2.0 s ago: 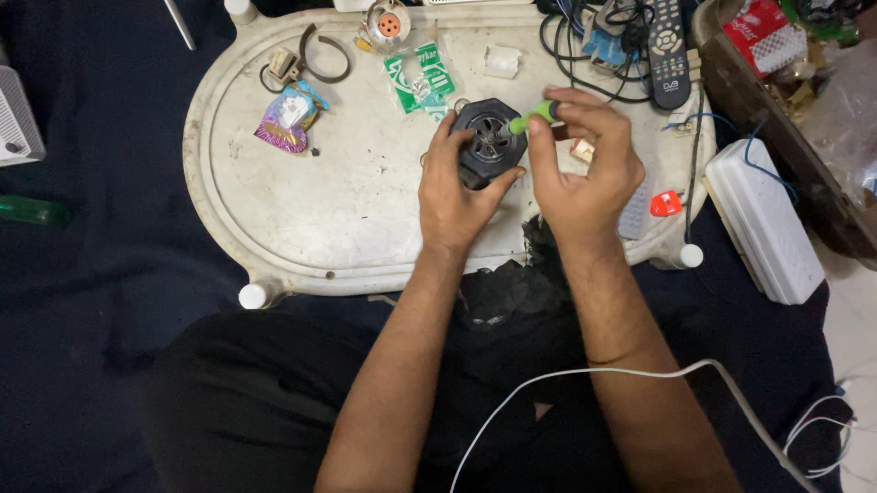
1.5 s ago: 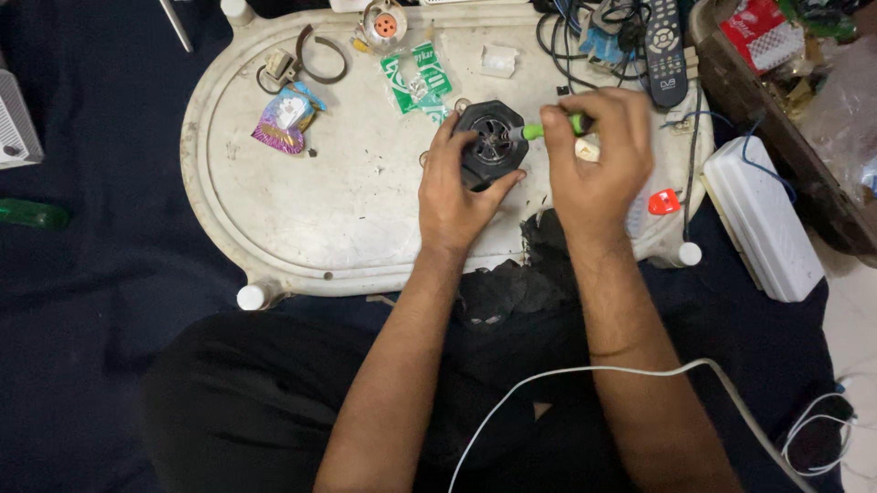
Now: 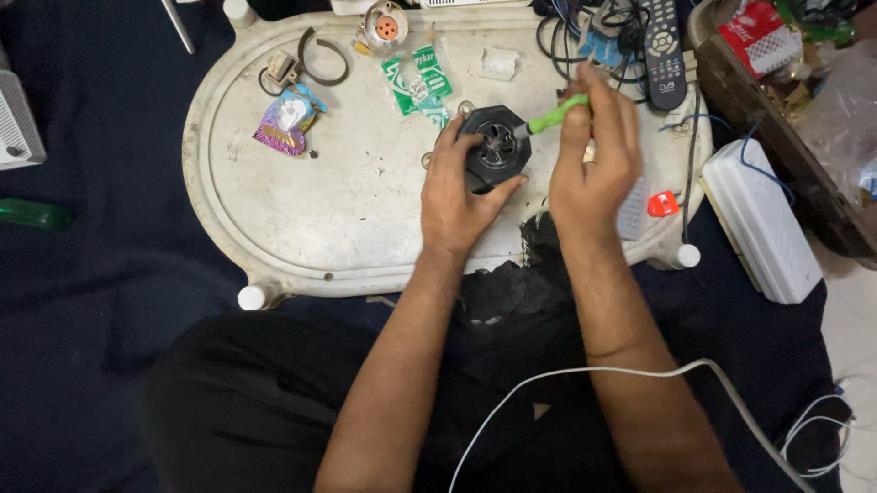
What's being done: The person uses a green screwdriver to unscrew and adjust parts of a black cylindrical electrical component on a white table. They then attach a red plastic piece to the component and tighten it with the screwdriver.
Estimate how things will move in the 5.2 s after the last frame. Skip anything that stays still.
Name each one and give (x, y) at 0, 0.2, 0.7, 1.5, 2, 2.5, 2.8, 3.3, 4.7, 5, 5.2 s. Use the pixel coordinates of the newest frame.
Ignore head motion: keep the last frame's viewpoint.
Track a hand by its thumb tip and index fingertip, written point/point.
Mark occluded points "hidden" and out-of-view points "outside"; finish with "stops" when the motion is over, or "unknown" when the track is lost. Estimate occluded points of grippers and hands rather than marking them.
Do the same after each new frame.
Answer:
black cylindrical electric motor: (492, 147) (491, 144) (494, 147) (489, 146) (480, 150) (479, 157) (487, 162) (483, 155) (498, 160) stops
light green precision screwdriver: (547, 119) (541, 119) (549, 119) (537, 117) (527, 134) (498, 152) hidden hidden hidden hidden hidden
left hand: (523, 181)/(478, 136) (522, 181)/(474, 135) (525, 183)/(479, 139) (522, 178)/(459, 104) (517, 173)/(447, 115) (513, 174)/(453, 118) (514, 185)/(465, 120) (514, 175)/(458, 115) (517, 197)/(481, 120) stops
right hand: (575, 102)/(583, 63) (545, 105)/(567, 79) (563, 93)/(576, 67) (525, 115)/(547, 89) (525, 145)/(532, 121) (500, 168)/(516, 146) (525, 164)/(533, 156) (513, 157)/(512, 140) (533, 172)/(537, 163) (534, 177)/(534, 159) (520, 178)/(544, 163)

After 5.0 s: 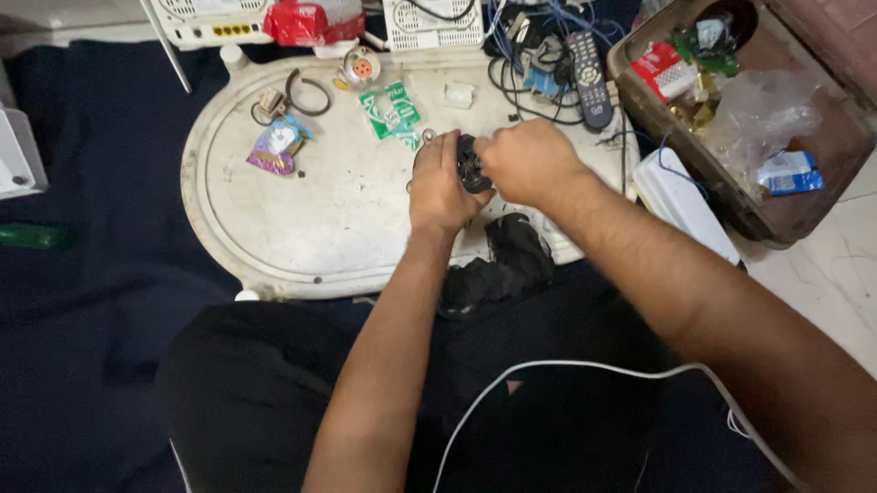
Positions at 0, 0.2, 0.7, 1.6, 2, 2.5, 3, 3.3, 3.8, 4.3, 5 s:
black cylindrical electric motor: (470, 164) (471, 168) (470, 169) (469, 168) (468, 168) (472, 171) (470, 170) (471, 172) (466, 175) (453, 176) (458, 184)
light green precision screwdriver: hidden hidden hidden hidden hidden hidden hidden hidden hidden (500, 181) (500, 206)
left hand: (488, 192)/(455, 132) (485, 185)/(457, 133) (488, 190)/(455, 134) (487, 189)/(453, 136) (482, 190)/(453, 135) (496, 193)/(459, 138) (487, 198)/(457, 136) (487, 193)/(459, 139) (484, 199)/(449, 142) (472, 197)/(432, 138) (463, 187)/(419, 155)
right hand: (499, 173)/(498, 159) (488, 177)/(507, 164) (499, 183)/(502, 177) (506, 185)/(506, 176) (490, 191)/(506, 192) (483, 173)/(493, 194) (513, 181)/(512, 172) (508, 194)/(511, 191) (490, 172)/(499, 195) (492, 186)/(490, 189) (507, 170)/(480, 175)

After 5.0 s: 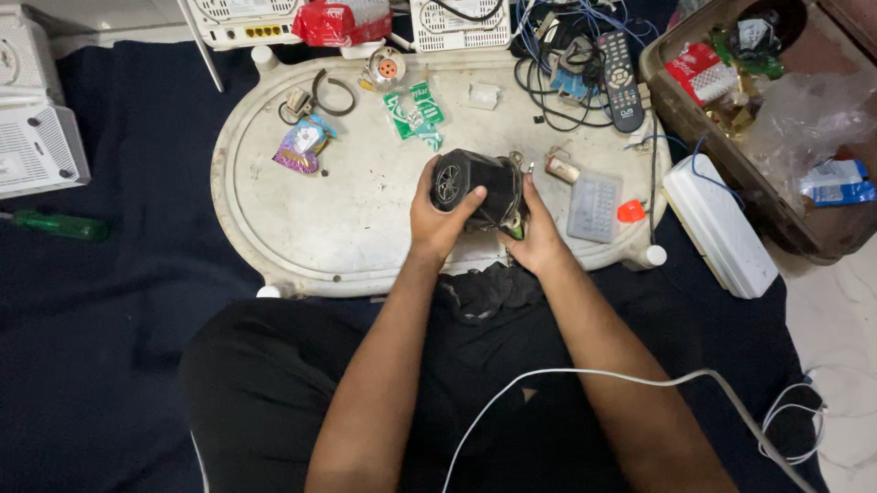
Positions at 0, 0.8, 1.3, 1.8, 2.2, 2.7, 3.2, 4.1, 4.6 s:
light green precision screwdriver: (522, 211) (544, 186) (521, 183) (531, 179) (545, 179) (503, 187) (510, 181) (521, 180) (514, 175)
left hand: (482, 192)/(442, 159) (480, 198)/(440, 172) (472, 189)/(459, 172) (449, 182)/(439, 160) (472, 187)/(465, 164) (480, 198)/(471, 166) (485, 207)/(463, 158) (490, 207)/(469, 155) (494, 216)/(464, 155)
right hand: (530, 175)/(503, 179) (508, 188)/(524, 174) (483, 206)/(513, 158) (507, 178)/(512, 173) (526, 176)/(532, 177) (486, 184)/(497, 166) (497, 180)/(507, 169) (503, 178)/(514, 167) (512, 176)/(513, 166)

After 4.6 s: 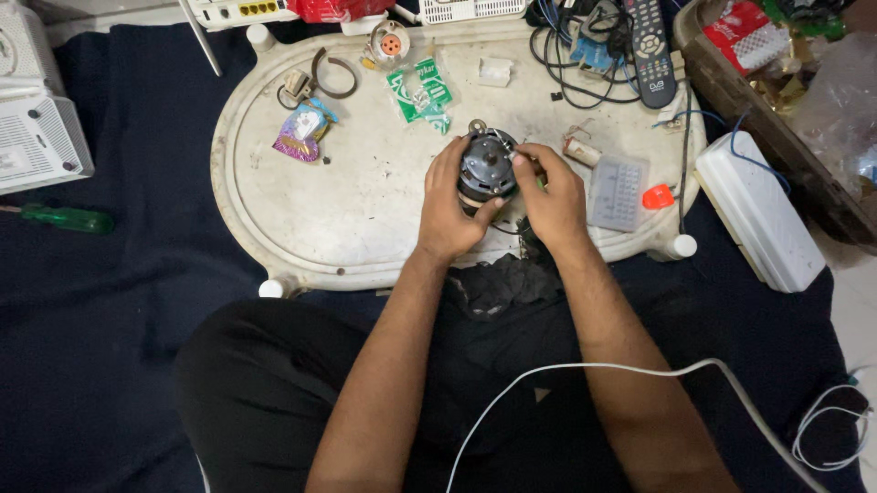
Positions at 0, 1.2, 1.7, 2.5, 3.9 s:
light green precision screwdriver: (521, 159) (511, 164) (513, 162) (517, 166) (561, 156)
right hand: (518, 161)/(519, 149) (495, 199)/(498, 179) (486, 196)/(498, 187) (491, 192)/(497, 182) (526, 163)/(531, 155)

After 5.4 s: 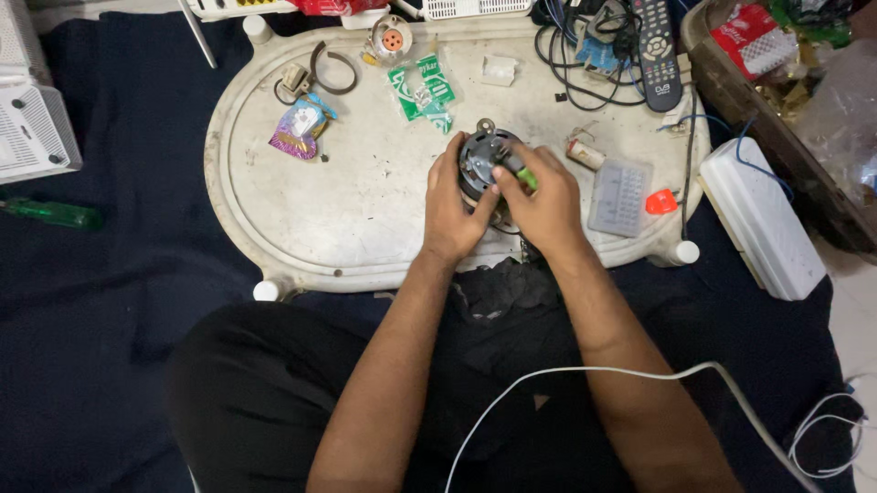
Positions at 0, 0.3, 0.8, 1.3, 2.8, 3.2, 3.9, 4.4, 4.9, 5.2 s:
light green precision screwdriver: (518, 170) (523, 169) (521, 171) (519, 175) (552, 169) (548, 166) (550, 166) (524, 168) stops
left hand: (495, 189)/(458, 132) (500, 195)/(466, 133) (501, 197)/(466, 135) (510, 210)/(473, 136) (506, 203)/(453, 142) (488, 192)/(443, 142) (501, 201)/(449, 142) (498, 183)/(459, 139) (505, 194)/(473, 139) (507, 198)/(475, 141)
right hand: (505, 171)/(516, 147) (506, 169)/(514, 151) (498, 172)/(512, 149) (513, 169)/(513, 153) (533, 163)/(524, 165) (526, 164)/(521, 169) (533, 165)/(528, 161) (504, 162)/(513, 150) stops

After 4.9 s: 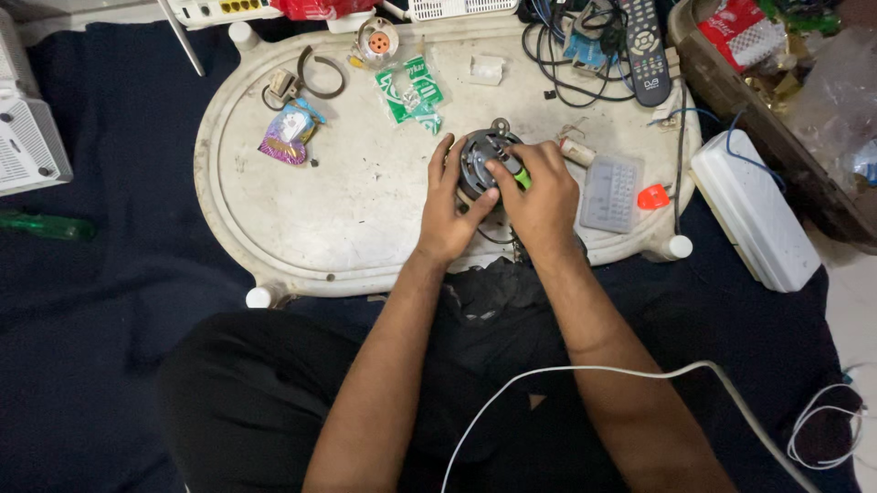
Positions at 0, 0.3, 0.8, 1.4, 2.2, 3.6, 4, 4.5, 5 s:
black cylindrical electric motor: (489, 166) (489, 168) (484, 165) (484, 162) (485, 163) (481, 176) (479, 210) (471, 197) (454, 174)
light green precision screwdriver: (515, 170) (511, 170) (527, 166) (527, 168) (524, 168) (532, 157) (526, 165) (521, 172) (520, 169)
left hand: (497, 193)/(464, 139) (499, 198)/(465, 141) (490, 186)/(452, 138) (491, 186)/(448, 136) (495, 193)/(453, 135) (463, 199)/(450, 155) (444, 197)/(457, 178) (427, 168)/(428, 162) (394, 159)/(405, 157)
right hand: (492, 163)/(512, 149) (493, 166)/(508, 153) (509, 152)/(521, 131) (503, 157)/(511, 139) (504, 156)/(510, 141) (520, 157)/(527, 147) (506, 161)/(508, 171) (508, 168)/(502, 186) (502, 169)/(500, 168)

